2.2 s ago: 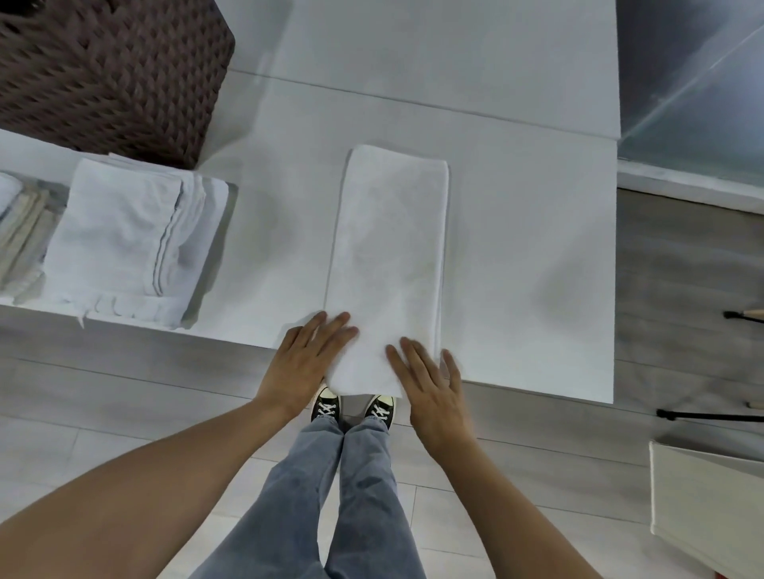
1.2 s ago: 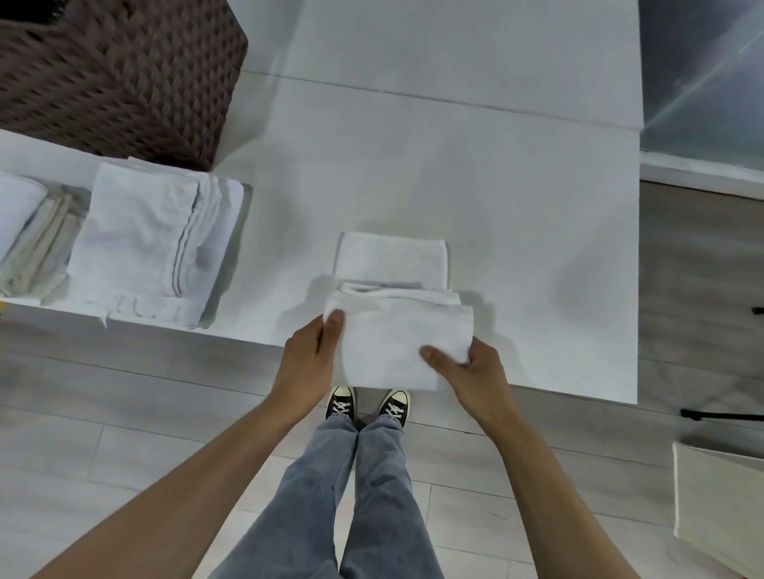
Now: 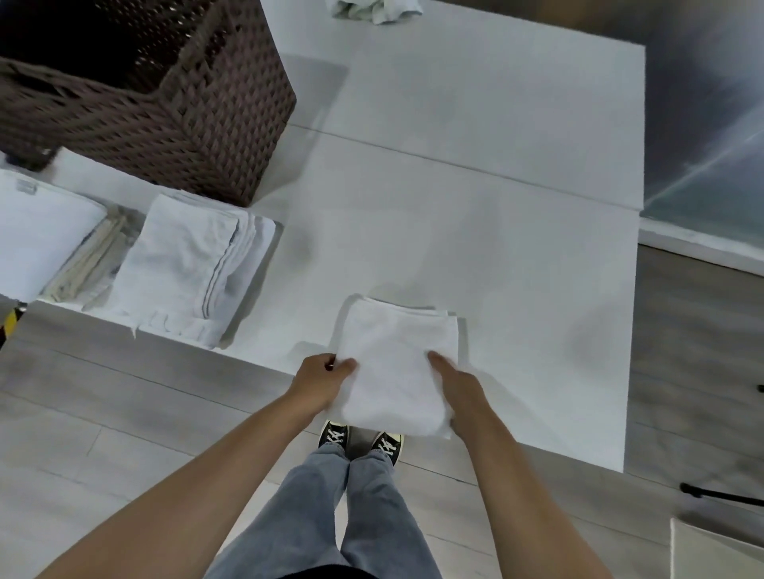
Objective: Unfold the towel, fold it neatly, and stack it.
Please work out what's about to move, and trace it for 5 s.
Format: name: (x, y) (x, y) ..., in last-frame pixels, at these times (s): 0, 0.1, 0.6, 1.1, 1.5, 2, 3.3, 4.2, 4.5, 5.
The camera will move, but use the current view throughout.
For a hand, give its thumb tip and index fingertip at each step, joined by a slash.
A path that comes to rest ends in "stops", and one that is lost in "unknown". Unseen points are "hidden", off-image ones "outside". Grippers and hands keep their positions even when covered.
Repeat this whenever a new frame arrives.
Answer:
white towel: (395, 368) (395, 369) (325, 300) (198, 248) (191, 246) (200, 251) hidden hidden hidden (176, 234)
white towel with green lettering: (375, 8) (375, 8) (375, 8) (375, 8) (375, 8) (375, 8) (375, 8) outside (391, 42) (386, 79)
left hand: (354, 360)/(344, 377) (351, 359)/(348, 368) (257, 299)/(259, 299) (104, 244)/(112, 224) (140, 270)/(135, 236) (154, 270)/(164, 254) (354, 119)/(356, 101) (373, 134)/(362, 82) (371, 134)/(361, 90) (367, 148)/(370, 118)
right hand: (427, 354)/(430, 370) (420, 357)/(422, 374) (342, 278)/(351, 288) (191, 238)/(188, 232) (190, 263)/(205, 197) (196, 260)/(206, 226) (400, 82)/(403, 58) (398, 34)/(391, 16) (410, 84)/(404, 64) (403, 107)/(400, 91)

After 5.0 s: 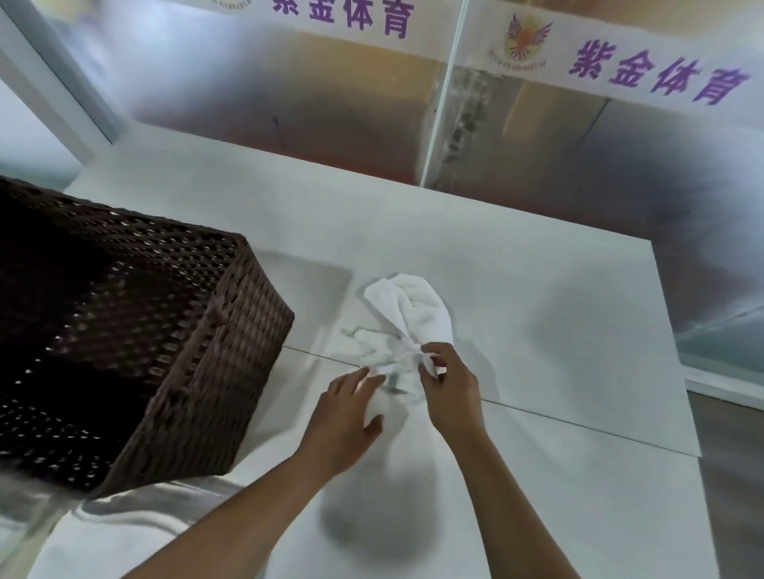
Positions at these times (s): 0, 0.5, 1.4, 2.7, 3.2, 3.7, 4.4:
white towel with green lettering: (403, 332) (428, 424) outside outside (602, 513) outside outside
left hand: (383, 415)/(384, 372) (387, 449)/(380, 444) outside unknown
right hand: (426, 367)/(422, 351) (494, 393)/(475, 369) unknown

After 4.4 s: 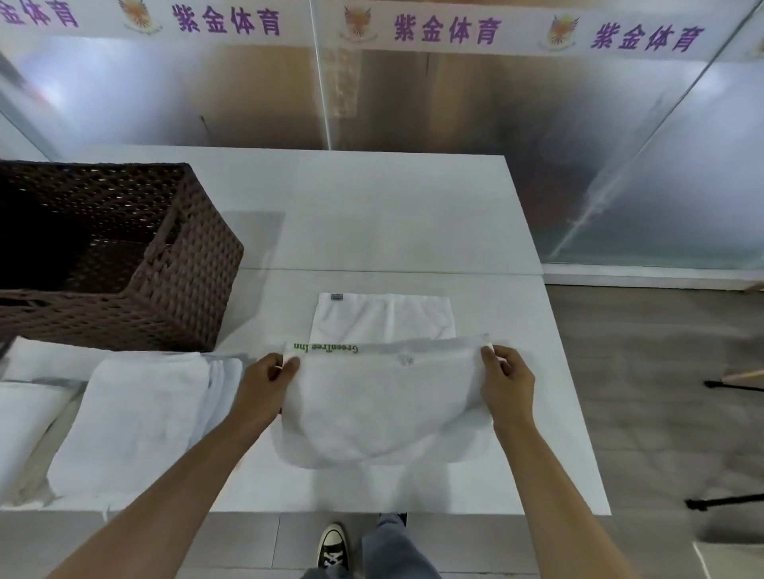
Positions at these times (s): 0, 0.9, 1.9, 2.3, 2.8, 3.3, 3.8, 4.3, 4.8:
white towel with green lettering: (386, 388) (384, 355) (369, 450) (374, 424) (388, 405) (379, 411) (368, 433) (377, 443) (372, 454)
left hand: (295, 359)/(288, 381) (318, 374)/(303, 366) (268, 512)/(265, 494) (271, 435)/(275, 438) (316, 368)/(304, 359) (355, 445)/(356, 421) (337, 475)/(347, 430) (341, 534)/(366, 485) (353, 479)/(343, 494)
right hand: (488, 349)/(483, 354) (454, 349)/(458, 345) (453, 527)/(471, 513) (480, 441)/(477, 446) (471, 385)/(471, 381) (428, 454)/(427, 435) (405, 565)/(391, 497) (399, 528)/(392, 508) (398, 488)/(403, 468)

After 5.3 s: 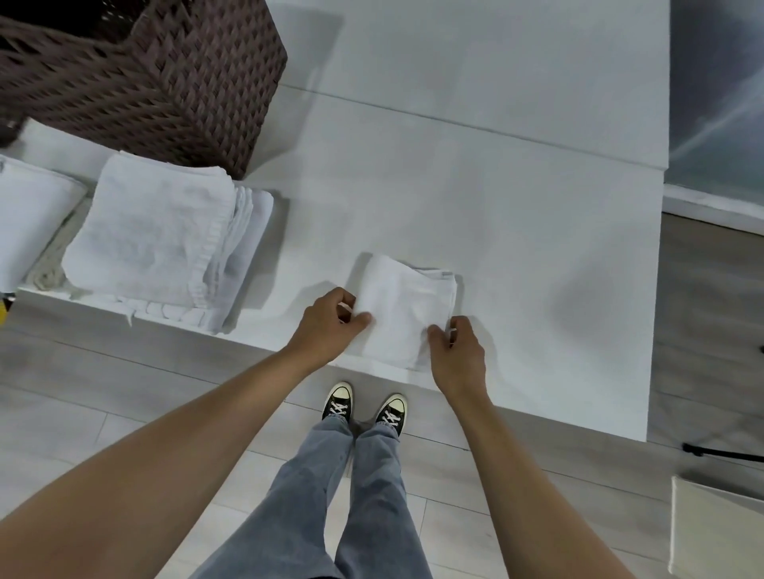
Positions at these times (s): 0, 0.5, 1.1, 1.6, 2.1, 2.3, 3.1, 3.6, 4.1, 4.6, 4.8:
white towel with green lettering: (403, 313) (395, 338) (298, 321) (67, 307) outside outside outside outside stops
left hand: (371, 316)/(357, 312) (362, 340)/(347, 332) (229, 345)/(224, 326) outside outside outside outside outside/(1, 197) (115, 240)/(151, 222) (151, 246)/(155, 207) (150, 241)/(152, 201)
right hand: (438, 328)/(442, 339) (422, 343)/(427, 352) (326, 318)/(323, 310) (15, 288)/(44, 280) outside outside outside (27, 215)/(53, 184) (181, 247)/(199, 221) (166, 245)/(201, 204) (170, 245)/(204, 202)

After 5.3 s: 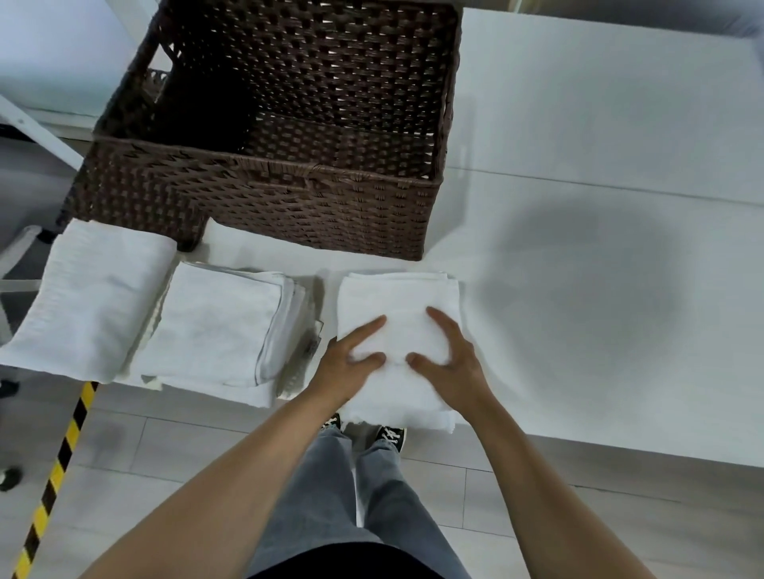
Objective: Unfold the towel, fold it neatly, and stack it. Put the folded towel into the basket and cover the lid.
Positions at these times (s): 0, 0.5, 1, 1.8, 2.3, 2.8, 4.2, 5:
stack of larger folded white towels: (399, 346) (428, 347) (527, 210) outside (248, 86) (265, 133) (258, 119) (258, 119)
stack of smaller folded white towels: (222, 333) (222, 333) (222, 333) (222, 333) (222, 333) (222, 333) (222, 333) (246, 333)
left hand: (383, 357)/(386, 320) (410, 359)/(411, 312) (477, 248)/(489, 156) outside (236, 88)/(246, 57) (241, 146)/(257, 115) (144, 224)/(153, 195) (207, 350)/(214, 308)
right hand: (409, 352)/(432, 307) (444, 358)/(471, 303) (558, 250)/(659, 112) outside (266, 106)/(295, 63) (280, 152)/(297, 110) (200, 204)/(205, 163) (236, 346)/(267, 307)

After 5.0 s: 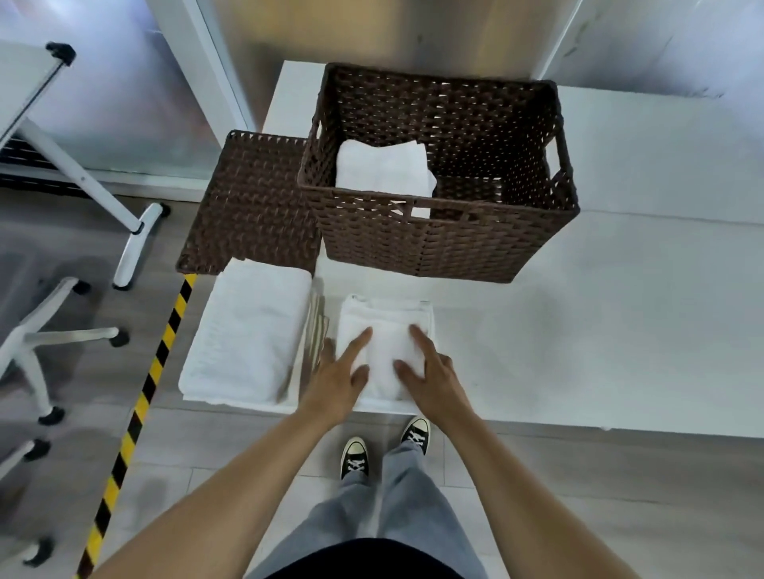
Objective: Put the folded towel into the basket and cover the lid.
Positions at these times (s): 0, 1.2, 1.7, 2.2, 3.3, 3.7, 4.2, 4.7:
stack of smaller folded white towels: (386, 352) (397, 342) (408, 269) (454, 122) (465, 207) (463, 207) (473, 204) (470, 210)
left hand: (365, 367)/(371, 328) (380, 351)/(384, 313) (383, 300)/(386, 240) (436, 135)/(450, 56) (481, 193)/(471, 172) (472, 192)/(470, 168) (470, 187)/(473, 162) (473, 195)/(466, 161)
right hand: (397, 360)/(415, 326) (412, 343)/(433, 305) (434, 281)/(469, 213) (500, 109)/(549, 21) (479, 190)/(487, 171) (480, 227)/(480, 177) (488, 212)/(480, 159) (479, 229)/(484, 170)

